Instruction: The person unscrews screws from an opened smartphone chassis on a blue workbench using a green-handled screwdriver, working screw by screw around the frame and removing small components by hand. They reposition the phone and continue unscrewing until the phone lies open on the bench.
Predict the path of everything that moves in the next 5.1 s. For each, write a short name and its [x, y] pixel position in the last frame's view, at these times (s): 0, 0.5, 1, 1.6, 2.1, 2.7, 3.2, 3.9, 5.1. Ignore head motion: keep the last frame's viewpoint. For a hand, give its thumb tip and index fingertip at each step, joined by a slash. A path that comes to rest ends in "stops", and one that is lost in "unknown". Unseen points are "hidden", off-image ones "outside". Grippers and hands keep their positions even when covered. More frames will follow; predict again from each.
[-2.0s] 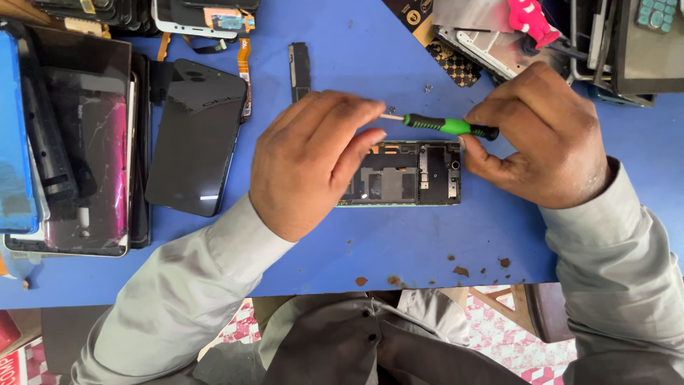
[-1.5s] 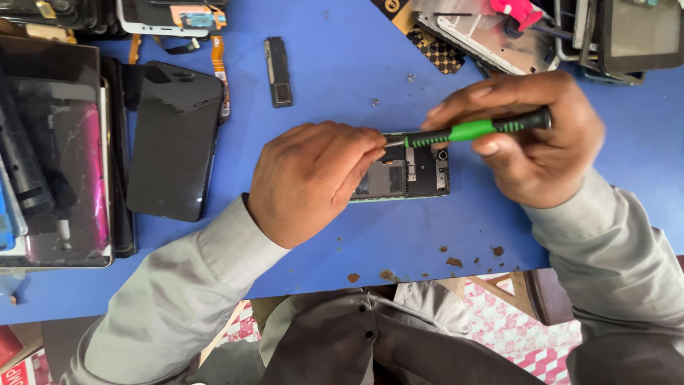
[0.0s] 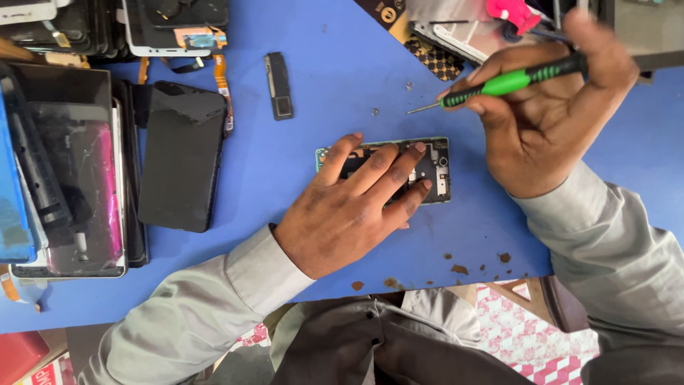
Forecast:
green and black screwdriver: [502, 83] [448, 104] [444, 105] [445, 103] [442, 102] [446, 104] [447, 100] [443, 101] [438, 94]
opened smartphone chassis: [383, 172] [373, 173] [377, 170] [368, 172] stops
left hand: [402, 210]/[418, 183] [380, 205]/[393, 181] [371, 182]/[354, 168] [359, 148]/[347, 146] [359, 146]/[345, 145] [357, 142]/[346, 142] [355, 138]/[347, 139] [357, 140]/[351, 135] [357, 109]/[361, 105]
right hand: [473, 92]/[571, 34] [440, 112]/[482, 84] [432, 115]/[472, 82] [431, 112]/[459, 70] [429, 113]/[463, 74] [433, 111]/[475, 81] [435, 108]/[477, 85] [432, 109]/[471, 77] [424, 100]/[465, 66]

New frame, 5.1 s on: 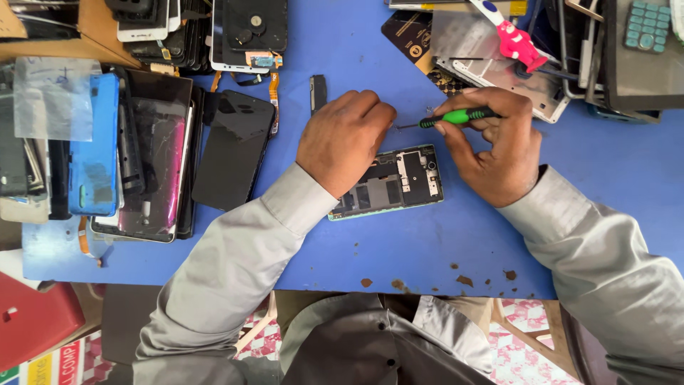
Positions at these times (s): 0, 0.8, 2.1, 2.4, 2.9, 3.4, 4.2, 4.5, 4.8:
green and black screwdriver: [454, 117] [482, 95] [493, 118] [499, 116] [492, 116] [489, 115] [499, 101] [510, 126] [524, 163]
left hand: [384, 126]/[387, 122] [377, 143]/[386, 131] [393, 118]/[389, 111] [380, 126]/[384, 118] [392, 133]/[391, 125] [390, 139]/[392, 133] [388, 121]/[381, 100] [401, 143]/[392, 114] [389, 125]/[375, 108]
right hand: [442, 122]/[477, 93] [468, 102]/[515, 67] [480, 128]/[535, 77] [489, 124]/[538, 68] [481, 127]/[530, 72] [476, 125]/[521, 71] [485, 107]/[540, 66] [496, 126]/[545, 81] [500, 158]/[502, 133]

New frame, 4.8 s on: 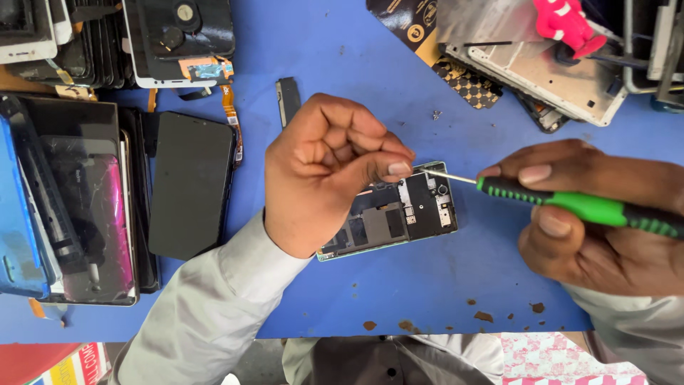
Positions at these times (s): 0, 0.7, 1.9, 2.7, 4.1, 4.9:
green and black screwdriver: [582, 206] [584, 212] [574, 198] [515, 161] [503, 170] [484, 175]
opened smartphone chassis: [385, 212] [385, 212] [385, 212] [425, 210] [427, 212] [390, 212]
tiny silver screw: [418, 169] [419, 167] [439, 185] hidden hidden hidden
left hand: [394, 153]/[374, 133] [399, 158]/[384, 133] [425, 181]/[402, 162] [407, 203]/[459, 144] [413, 201]/[455, 146] [364, 156]/[386, 122]
right hand: [545, 191]/[553, 164] [527, 198]/[546, 166] [536, 177]/[541, 167] [492, 176]/[584, 107] [480, 184]/[532, 127] [467, 187]/[481, 147]

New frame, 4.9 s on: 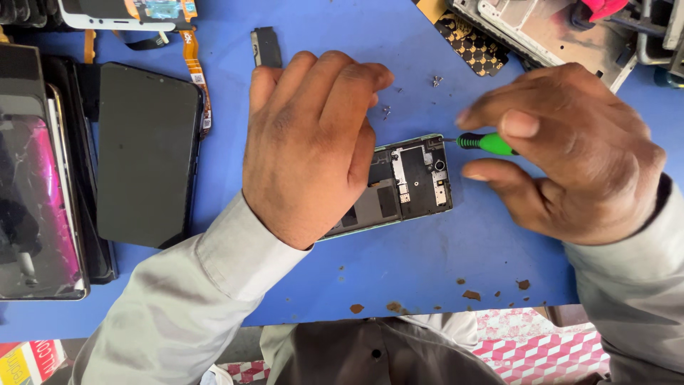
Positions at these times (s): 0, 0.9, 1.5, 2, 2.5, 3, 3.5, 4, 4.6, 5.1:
green and black screwdriver: [494, 143] [505, 127] [498, 134] [493, 134] [495, 134] [475, 143] [487, 134] [487, 136] [482, 138] [460, 140]
left hand: [354, 121]/[383, 78] [370, 119]/[379, 107] [369, 120]/[378, 105] [370, 121]/[382, 105] [376, 115]/[378, 109] [375, 120]/[383, 112] [372, 127]/[387, 113] [373, 126]/[386, 110] [390, 127]/[388, 117] [400, 111]/[392, 109]
right hand: [467, 159]/[503, 106] [459, 155]/[509, 73] [456, 157]/[492, 87] [453, 168]/[494, 102] [462, 148]/[489, 93] [447, 152]/[483, 118] [446, 147]/[491, 94] [446, 147]/[484, 100] [444, 147]/[481, 101] [471, 138]/[474, 117]

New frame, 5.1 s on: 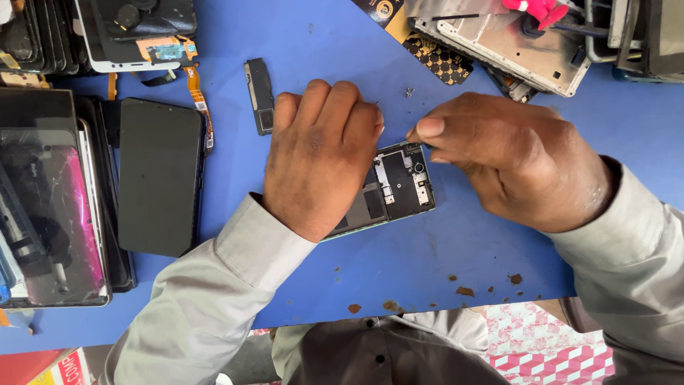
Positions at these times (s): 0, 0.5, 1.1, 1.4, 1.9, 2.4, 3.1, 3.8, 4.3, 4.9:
green and black screwdriver: [427, 142] [451, 136] [453, 135] [454, 137] [448, 141] [545, 117] [546, 165] [544, 178] [553, 174] [554, 162]
opened smartphone chassis: [376, 189] [376, 189] [376, 189] [376, 189] [376, 189] [376, 189] [376, 189] [376, 189] [376, 189] [399, 200]
left hand: [380, 122]/[372, 121] [376, 117]/[365, 116] [375, 116]/[365, 117] [370, 116]/[357, 116] [368, 116]/[353, 126] [374, 118]/[367, 124] [374, 122]/[392, 139] [384, 131]/[399, 143] [388, 133]/[398, 147] [386, 171]/[405, 162]
right hand: [442, 142]/[431, 122] [422, 153]/[447, 100] [432, 149]/[450, 104] [434, 148]/[442, 107] [446, 133]/[442, 112] [494, 130]/[547, 78] [511, 161]/[513, 144] [502, 161]/[504, 150] [505, 164]/[507, 144] [502, 157]/[509, 143]

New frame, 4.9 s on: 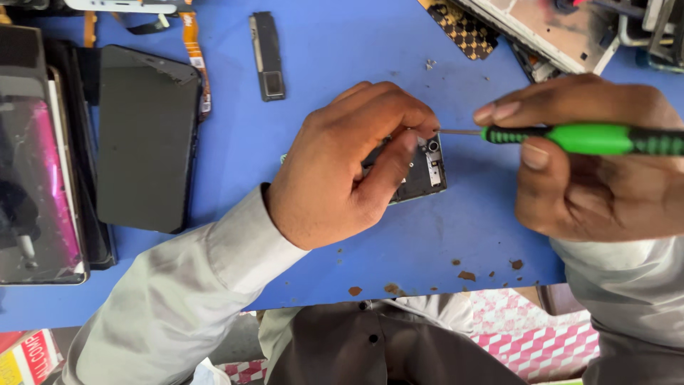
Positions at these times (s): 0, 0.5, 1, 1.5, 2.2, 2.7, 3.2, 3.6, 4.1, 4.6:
green and black screwdriver: [586, 138] [497, 156] [488, 173] [498, 196] [482, 210] [492, 215] [488, 234] [504, 207] [499, 243] [493, 226]
opened smartphone chassis: [406, 176] [365, 164] [362, 162] [359, 161] [356, 161] [357, 159] [360, 166] [362, 159] [394, 172] [386, 173]
left hand: [400, 143]/[423, 133] [402, 204]/[445, 180] [406, 215]/[440, 182] [407, 212]/[438, 185] [396, 203]/[429, 183] [390, 196]/[404, 199] [398, 192]/[409, 199] [394, 192]/[413, 197] [375, 195]/[406, 192] [366, 199]/[403, 193]
right hand: [527, 132]/[539, 116] [469, 173]/[491, 124] [462, 194]/[489, 160] [459, 197]/[520, 183] [470, 212]/[505, 194] [466, 201]/[527, 185] [447, 216]/[534, 206] [475, 197]/[564, 182] [453, 216]/[521, 197] [442, 226]/[501, 189]

